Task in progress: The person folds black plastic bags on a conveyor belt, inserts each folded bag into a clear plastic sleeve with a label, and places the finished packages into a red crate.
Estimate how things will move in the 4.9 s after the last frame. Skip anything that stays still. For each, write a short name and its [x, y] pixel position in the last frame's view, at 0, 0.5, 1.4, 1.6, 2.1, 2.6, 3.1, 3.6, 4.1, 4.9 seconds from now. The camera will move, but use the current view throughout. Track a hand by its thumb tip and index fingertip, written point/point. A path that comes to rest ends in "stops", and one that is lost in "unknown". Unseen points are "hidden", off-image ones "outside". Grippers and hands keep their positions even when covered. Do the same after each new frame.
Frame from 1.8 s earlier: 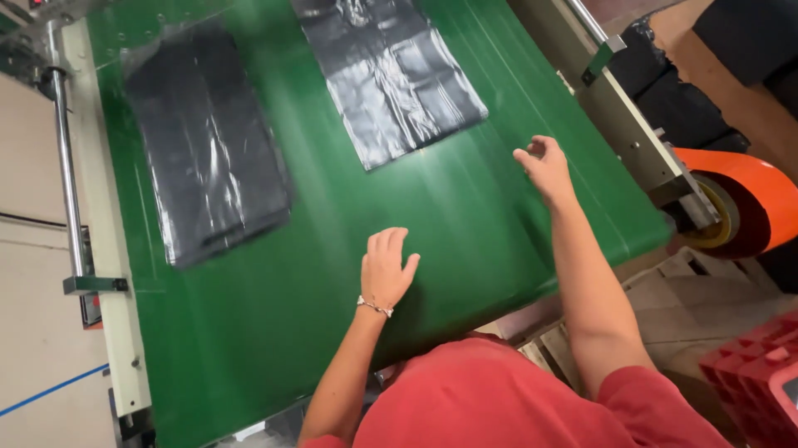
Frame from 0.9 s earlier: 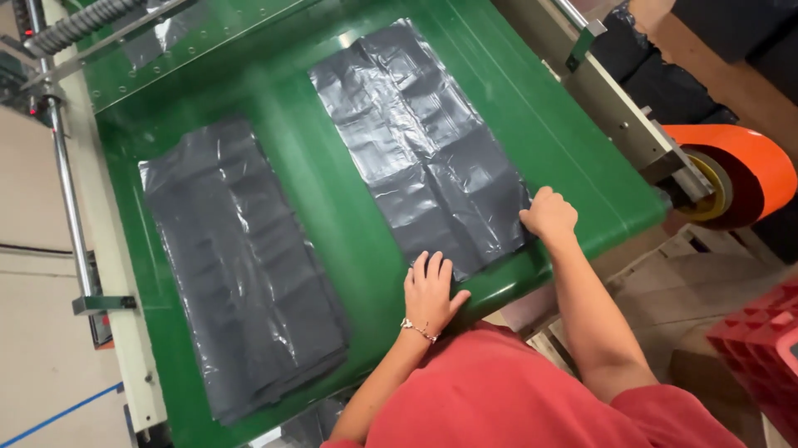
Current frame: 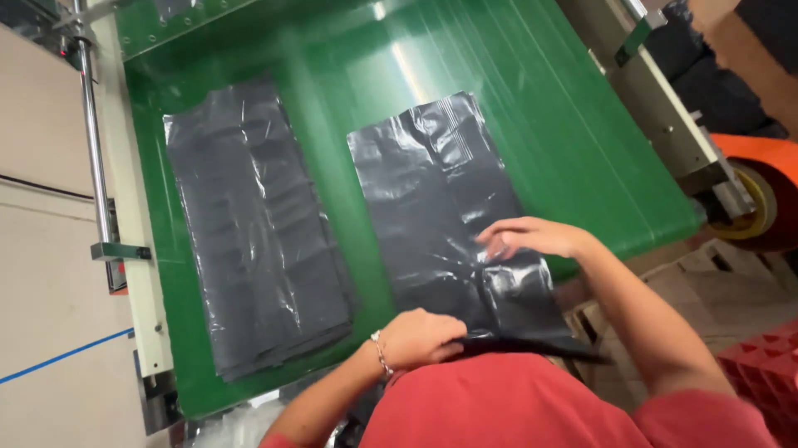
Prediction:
black plastic bag stack: [455, 236] [447, 189] [444, 171] [450, 136] [434, 148] [445, 170] [430, 192] [443, 208] [459, 209] [451, 229]
left hand: [460, 348]/[453, 342] [378, 149]/[372, 143] [382, 124]/[365, 120] [422, 159]/[417, 150] [449, 221]/[430, 184] [462, 184]/[447, 170] [344, 175]/[382, 174] [389, 211]/[367, 200] [446, 216]/[430, 186] [456, 267]/[446, 267]
right hand: [500, 241]/[478, 243] [530, 179]/[499, 208] [514, 202]/[521, 192] [448, 189]/[443, 172] [464, 170]/[479, 135] [467, 137]/[471, 114] [492, 189]/[484, 185] [500, 216]/[496, 220] [422, 216]/[435, 177] [455, 292]/[441, 278]

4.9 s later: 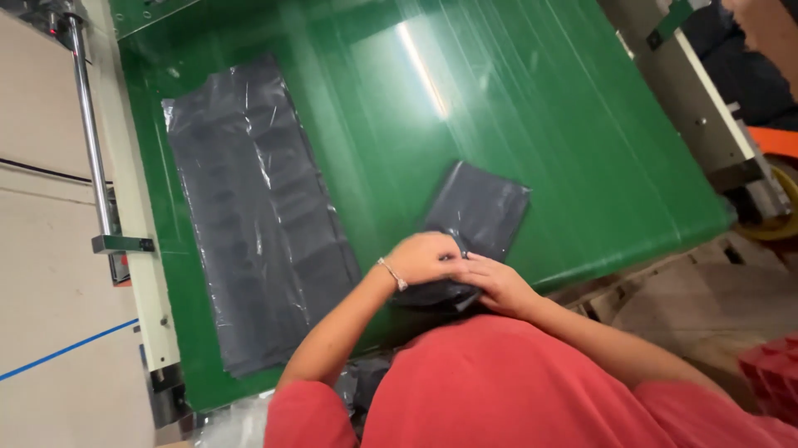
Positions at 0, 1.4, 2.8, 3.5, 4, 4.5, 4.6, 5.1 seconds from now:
black plastic bag stack: [468, 230] [471, 209] stops
black plastic bag stack: [258, 218] [273, 211] [264, 219] [302, 248] [314, 213] [309, 217] [315, 216] [309, 226]
left hand: [470, 266]/[458, 265] [352, 338]/[300, 306] [277, 351]/[259, 328] [200, 276]/[262, 294] [252, 290]/[245, 289] [261, 255]/[245, 243] [263, 250]/[249, 238] [188, 258]/[240, 240]
right hand: [468, 292]/[454, 277] [338, 267]/[348, 270] [294, 290]/[297, 289] [321, 286]/[310, 257] [298, 170]/[311, 163] [284, 157]/[268, 122] [293, 162]/[285, 126] [278, 177]/[268, 169]

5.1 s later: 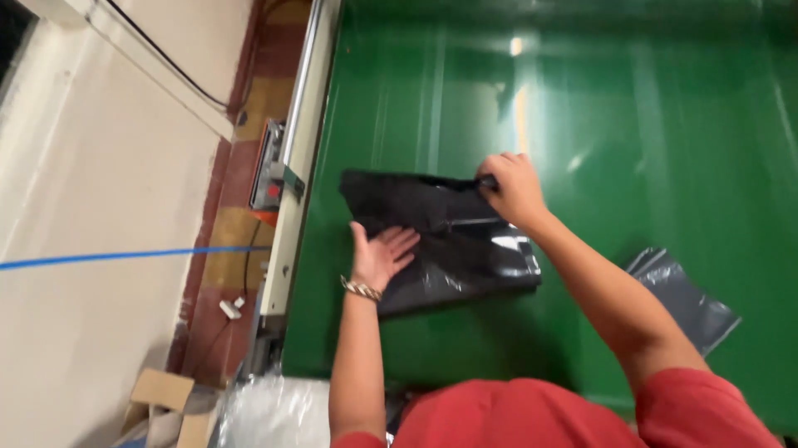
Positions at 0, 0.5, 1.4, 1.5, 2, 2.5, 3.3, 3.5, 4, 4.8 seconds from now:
black plastic bag stack: [443, 239] [442, 262] [442, 256] [439, 258] [428, 256] [448, 292] [451, 272] [476, 284] [683, 316] [667, 309]
left hand: [352, 223]/[402, 227] [375, 246]/[368, 241] [456, 261]/[450, 230] [450, 260]/[440, 228] [396, 312]/[371, 265] [451, 323]/[444, 318] [430, 269]/[407, 268] [452, 285]/[440, 277] [672, 280]/[644, 265] [649, 285]/[618, 269]
right hand: [482, 188]/[484, 178] [504, 271]/[505, 276] [421, 265]/[429, 220] [423, 268]/[435, 220] [466, 241]/[493, 201] [463, 354]/[449, 344] [479, 286]/[474, 285] [498, 308]/[493, 300] [739, 325]/[745, 321] [644, 348]/[656, 316]

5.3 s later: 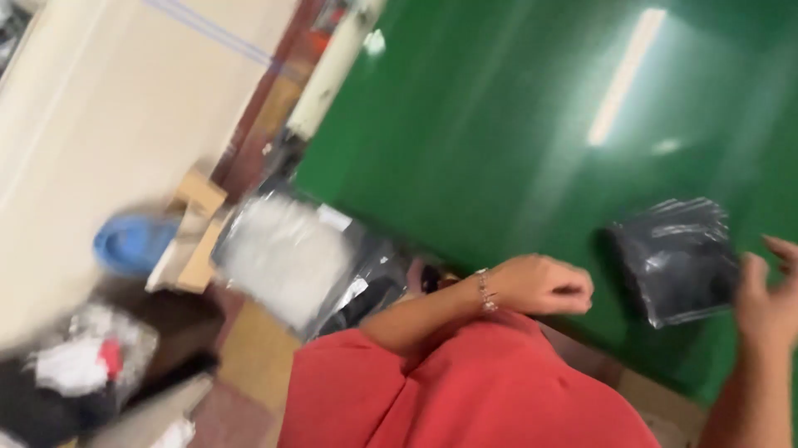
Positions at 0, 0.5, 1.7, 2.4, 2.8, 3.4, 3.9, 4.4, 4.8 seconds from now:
black plastic bag stack: [676, 261] [676, 261] [676, 261] [676, 261] [676, 261] [676, 261] [672, 273] [684, 291] [624, 322]
clear plastic sleeve: hidden hidden hidden [255, 253] [331, 157] [588, 162] [589, 166] [589, 166] [577, 166]
white paper label: hidden hidden [324, 263] [384, 238] [546, 245] [683, 271] [747, 305] [781, 317] [781, 317]
left hand: [585, 305]/[579, 306] [334, 225]/[321, 220] [330, 266]/[325, 261] [264, 267]/[263, 268] [389, 173]/[393, 174] [564, 220]/[565, 214] [686, 245]/[661, 206] [697, 281]/[724, 247] [526, 211]/[536, 194]
right hand: [754, 258]/[765, 241] [409, 263]/[399, 260] [323, 257]/[328, 255] [394, 246]/[393, 243] [550, 250]/[552, 248] [685, 278]/[698, 275] [766, 310]/[771, 314] [705, 299]/[717, 268] [655, 327]/[654, 325]

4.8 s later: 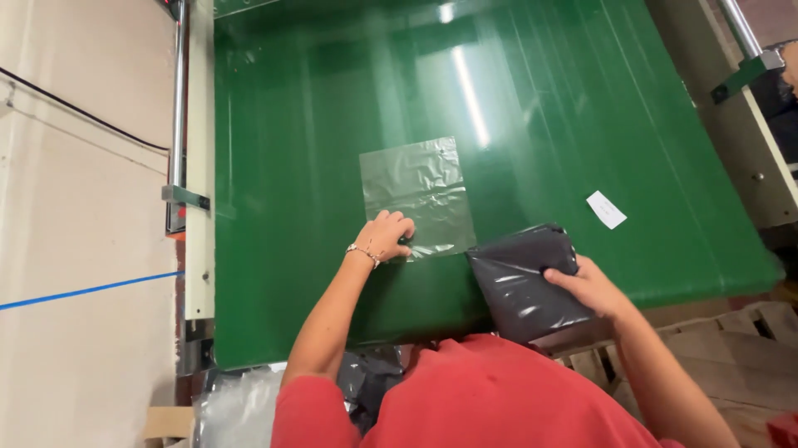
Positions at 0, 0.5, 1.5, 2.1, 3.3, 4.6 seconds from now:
black plastic bag stack: [530, 284] [498, 285] [456, 265] [452, 274] [458, 259] [453, 223]
clear plastic sleeve: [416, 199] [431, 197] [417, 196] [415, 195] [450, 208] [452, 214]
left hand: [410, 253]/[407, 236] [448, 238]/[446, 240] [453, 220]/[453, 218] [460, 221]/[463, 220] [418, 249]/[412, 258] [390, 208]/[397, 225]
right hand: [540, 276]/[541, 273] [514, 278]/[520, 284] [465, 261]/[472, 255] [458, 267]/[470, 260] [484, 211]/[481, 220] [501, 175]/[504, 178]

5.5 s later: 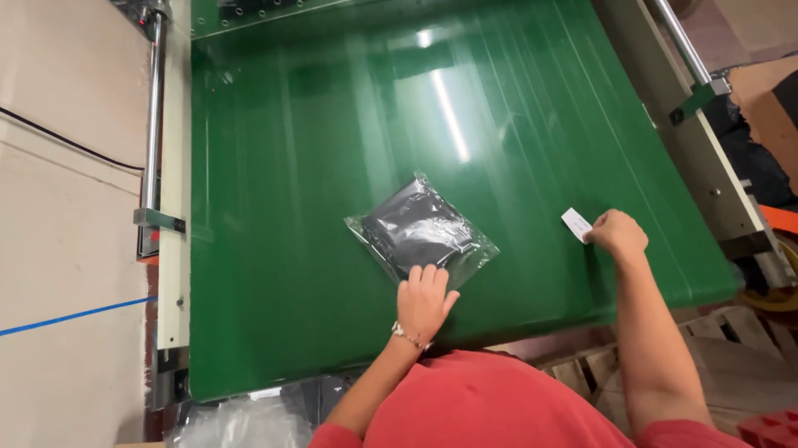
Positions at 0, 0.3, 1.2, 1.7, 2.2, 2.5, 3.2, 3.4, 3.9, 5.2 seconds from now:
black plastic bag stack: [419, 231] [419, 230] [417, 226] [412, 224] [413, 226] [413, 224] [408, 232] [423, 280] [426, 385] outside
clear plastic sleeve: [421, 234] [422, 233] [419, 231] [412, 229] [419, 232] [420, 229] [416, 233] [426, 278] [427, 381] outside
white paper label: [577, 225] [576, 224] [470, 297] [444, 273] [409, 208] [407, 207] [380, 228] hidden hidden outside
left hand: [457, 294]/[441, 280] [448, 303]/[436, 279] [441, 285]/[436, 264] [437, 260]/[435, 257] [449, 255]/[446, 255] [463, 240]/[466, 204] [460, 226]/[445, 233] [419, 267]/[423, 264] [431, 373]/[433, 367] outside
right hand: [585, 240]/[593, 236] [580, 240]/[591, 235] [480, 297]/[476, 292] [446, 263]/[443, 257] [467, 265]/[458, 241] [427, 286]/[426, 276] [421, 292]/[469, 241] [451, 296]/[459, 281] [469, 387]/[466, 361] outside

